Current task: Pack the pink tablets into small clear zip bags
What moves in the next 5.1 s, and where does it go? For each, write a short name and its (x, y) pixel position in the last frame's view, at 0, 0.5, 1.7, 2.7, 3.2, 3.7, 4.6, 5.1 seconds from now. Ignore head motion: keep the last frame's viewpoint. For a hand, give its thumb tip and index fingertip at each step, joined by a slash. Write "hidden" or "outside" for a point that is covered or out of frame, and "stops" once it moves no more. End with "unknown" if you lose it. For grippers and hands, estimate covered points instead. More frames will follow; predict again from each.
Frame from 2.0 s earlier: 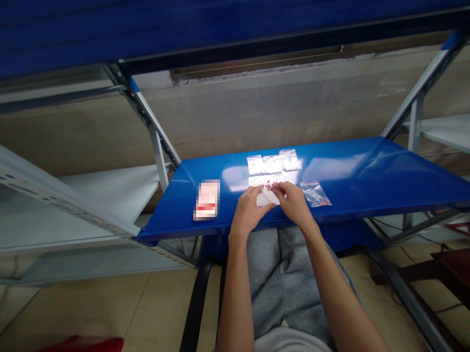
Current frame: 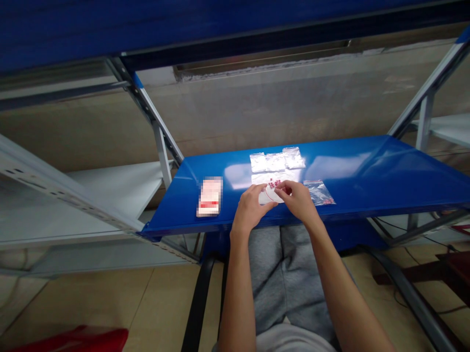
small clear zip bag: (265, 197) (265, 197) (265, 198) (265, 198) (265, 197) (265, 197) (267, 200) (276, 197)
left hand: (274, 203)/(270, 186) (275, 203)/(270, 186) (276, 203)/(270, 187) (276, 204)/(269, 186) (276, 204)/(270, 186) (276, 203)/(271, 186) (265, 189)/(263, 180) (267, 188)/(265, 183)
right hand: (276, 190)/(275, 192) (288, 191)/(285, 191) (279, 189)/(277, 192) (290, 191)/(287, 192) (290, 191)/(286, 191) (273, 190)/(272, 193) (275, 193)/(275, 190) (281, 187)/(283, 183)

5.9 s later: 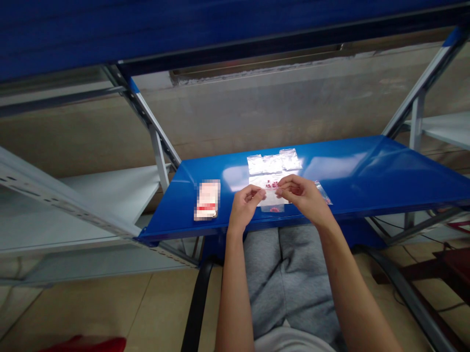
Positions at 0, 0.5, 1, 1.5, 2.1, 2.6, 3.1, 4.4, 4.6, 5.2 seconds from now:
small clear zip bag: (272, 200) (273, 201) (271, 201) (271, 202) (271, 203) (296, 203) (342, 185) hidden hidden (337, 190)
small clear zip bag: hidden hidden hidden hidden hidden hidden (291, 155) (294, 157) (294, 156) (290, 174)
left hand: (265, 191)/(264, 195) (265, 191)/(265, 195) (268, 192)/(268, 196) (268, 192)/(267, 196) (269, 191)/(270, 196) (287, 186)/(288, 191) (330, 176)/(330, 179) (287, 164)/(291, 162) (289, 161)/(292, 156) (276, 180)/(284, 167)
right hand: (275, 191)/(278, 187) (273, 190)/(275, 194) (274, 190)/(275, 195) (270, 192)/(271, 195) (271, 192)/(271, 196) (298, 198)/(295, 193) (350, 188)/(348, 188) (296, 162)/(296, 158) (297, 158)/(300, 153) (304, 166)/(304, 161)

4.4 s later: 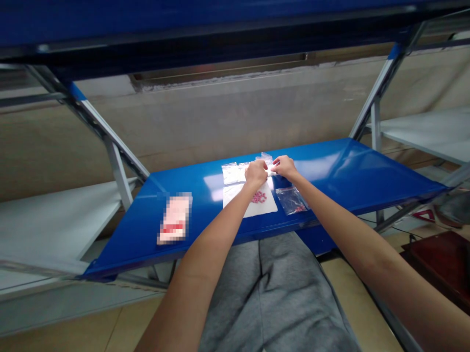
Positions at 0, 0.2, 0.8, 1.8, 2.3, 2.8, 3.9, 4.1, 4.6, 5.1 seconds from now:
small clear zip bag: (268, 164) (268, 164) (257, 187) (230, 211) stops
left hand: (263, 172)/(267, 170) (264, 169)/(267, 163) (246, 192)/(254, 178) (238, 216)/(232, 192) (242, 213)/(235, 187) (241, 213)/(237, 192) (240, 211)/(232, 191) (239, 213)/(231, 192) (242, 216)/(234, 199) (244, 217)/(235, 202)
right hand: (272, 169)/(272, 165) (273, 166)/(275, 160) (272, 177)/(274, 171) (231, 208)/(237, 207) (230, 205)/(236, 206) (230, 212)/(235, 217) (234, 209)/(235, 215) (245, 202)/(243, 204) (260, 202)/(258, 203) (259, 202)/(257, 203)

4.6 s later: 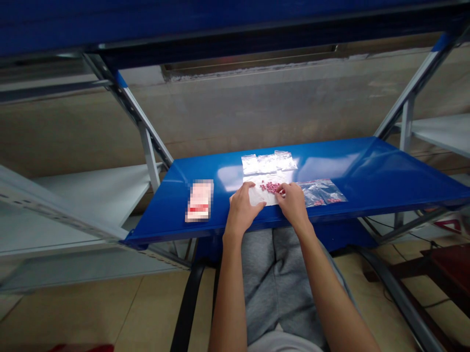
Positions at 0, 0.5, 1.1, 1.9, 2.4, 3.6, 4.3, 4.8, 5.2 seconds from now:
right hand: (279, 192)/(276, 193) (278, 192)/(275, 193) (267, 195)/(266, 196) (283, 192)/(281, 193) (283, 192)/(280, 193) (285, 192)/(281, 192) (264, 194)/(262, 199) (279, 193)/(277, 193) (281, 192)/(279, 193)

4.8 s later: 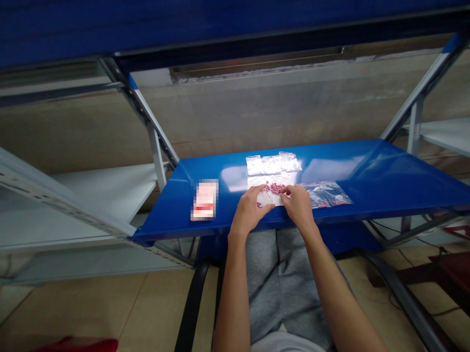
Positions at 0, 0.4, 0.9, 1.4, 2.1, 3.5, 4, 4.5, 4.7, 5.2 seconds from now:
left hand: (272, 205)/(268, 186) (271, 205)/(268, 187) (273, 205)/(267, 183) (272, 205)/(268, 184) (273, 205)/(269, 184) (269, 205)/(266, 185) (268, 203)/(267, 183) (270, 201)/(267, 183) (269, 198)/(265, 182) (261, 189)/(259, 187)
right hand: (284, 194)/(281, 194) (285, 193)/(283, 194) (270, 191)/(269, 198) (292, 190)/(290, 189) (270, 193)/(270, 199) (290, 188)/(289, 190) (267, 194)/(265, 198) (268, 199)/(267, 202) (271, 194)/(271, 197) (275, 190)/(274, 187)

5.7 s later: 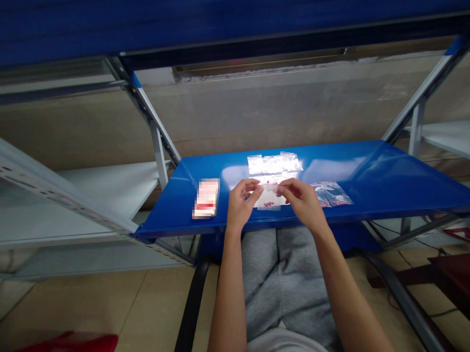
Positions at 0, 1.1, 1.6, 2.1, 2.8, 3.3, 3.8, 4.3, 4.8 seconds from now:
small clear zip bag: (269, 198) (273, 200) (273, 202) (276, 205) (333, 194) (360, 182) (359, 187) stops
left hand: (262, 187)/(259, 184) (266, 190)/(265, 191) (267, 191)/(266, 193) (272, 193)/(271, 195) (322, 184)/(324, 187) (343, 174)/(349, 172) (344, 172)/(347, 172) (290, 172)/(293, 167) (293, 172)/(292, 174)
right hand: (278, 187)/(278, 191) (276, 190)/(278, 197) (272, 193)/(272, 193) (273, 195)/(273, 198) (333, 187)/(330, 189) (364, 183)/(364, 185) (361, 186)/(365, 183) (302, 164)/(302, 160) (301, 166)/(297, 157)

